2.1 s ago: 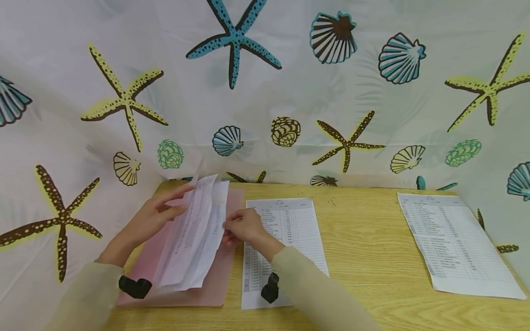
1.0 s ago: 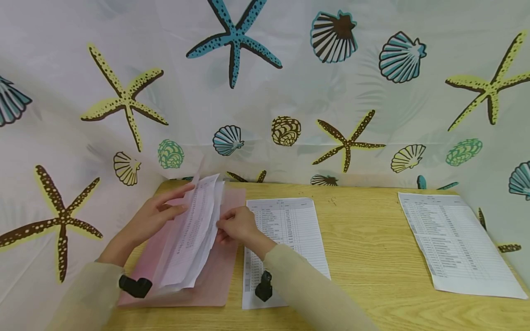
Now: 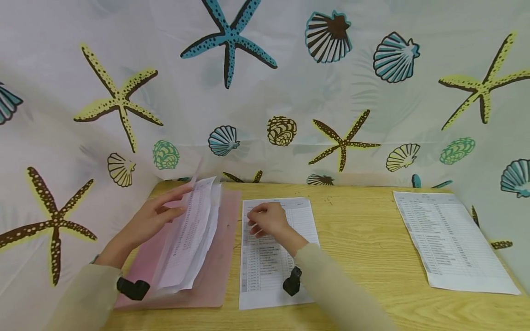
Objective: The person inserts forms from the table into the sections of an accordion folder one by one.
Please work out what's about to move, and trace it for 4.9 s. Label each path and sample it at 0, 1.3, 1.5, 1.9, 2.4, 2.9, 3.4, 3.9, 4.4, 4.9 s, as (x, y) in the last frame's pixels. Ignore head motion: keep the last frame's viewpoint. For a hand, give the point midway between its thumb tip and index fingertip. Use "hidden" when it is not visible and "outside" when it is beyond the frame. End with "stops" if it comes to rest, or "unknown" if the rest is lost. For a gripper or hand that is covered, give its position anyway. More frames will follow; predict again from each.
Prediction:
right hand: (237, 209) (293, 205) (296, 206) (295, 208) (292, 214) (291, 214) (290, 213) (294, 212) (299, 207) (297, 212)

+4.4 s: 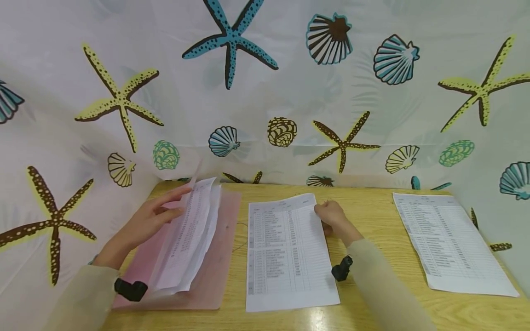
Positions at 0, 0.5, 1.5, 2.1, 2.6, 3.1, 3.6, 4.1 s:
white printed form: (289, 250) (288, 249) (275, 235) (265, 237) (259, 234) (255, 230) (252, 227) (244, 233)
right hand: (299, 208) (297, 213) (289, 201) (280, 199) (275, 196) (274, 197) (273, 197) (265, 201)

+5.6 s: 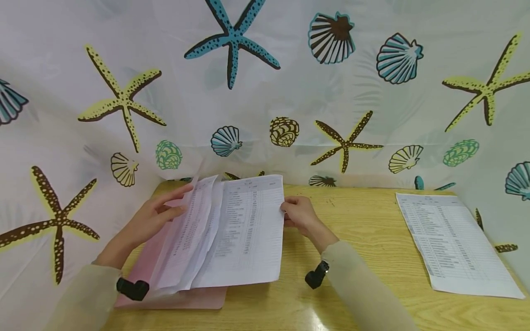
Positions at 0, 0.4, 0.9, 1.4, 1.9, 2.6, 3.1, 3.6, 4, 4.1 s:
white printed form: (243, 232) (236, 236) (234, 237) (230, 238) (224, 238) (221, 238) stops
right hand: (263, 201) (257, 204) (256, 207) (254, 211) (248, 212) (241, 212) (236, 212) (232, 212) (228, 212) (228, 212)

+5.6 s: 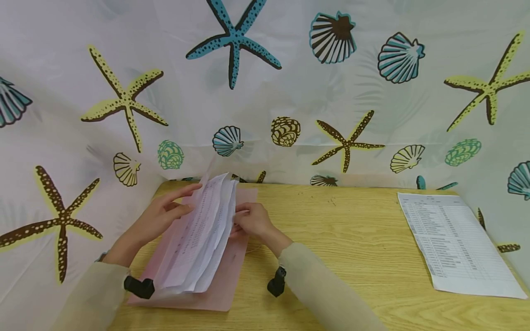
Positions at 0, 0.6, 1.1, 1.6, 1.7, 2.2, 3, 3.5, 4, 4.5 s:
right hand: (222, 210) (236, 206) (266, 199) (297, 194) (303, 194) (330, 195) (371, 201) (402, 206) (430, 216) (444, 224)

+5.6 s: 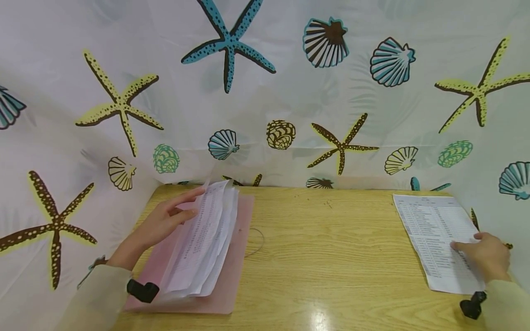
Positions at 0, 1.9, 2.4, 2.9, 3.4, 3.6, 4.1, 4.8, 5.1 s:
white printed form: (446, 242) (439, 240) (429, 236) (418, 234) (401, 233) (392, 230) (365, 227) (328, 223) (315, 220)
right hand: (434, 234) (440, 239) (431, 234) (417, 230) (400, 230) (390, 229) (363, 225) (332, 217) (320, 213)

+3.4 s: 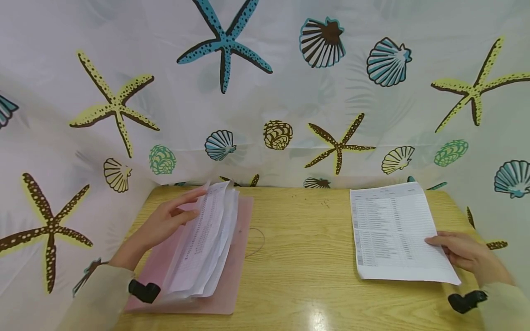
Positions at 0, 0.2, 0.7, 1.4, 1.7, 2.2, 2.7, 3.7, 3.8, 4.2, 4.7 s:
white printed form: (397, 232) (389, 230) (363, 227) (326, 223) (312, 219) (284, 216) (261, 214) (249, 220) (248, 220) (241, 221) (233, 223)
right hand: (397, 229) (387, 228) (360, 224) (329, 216) (317, 213) (295, 209) (276, 206) (265, 207) (265, 206) (258, 207) (248, 207)

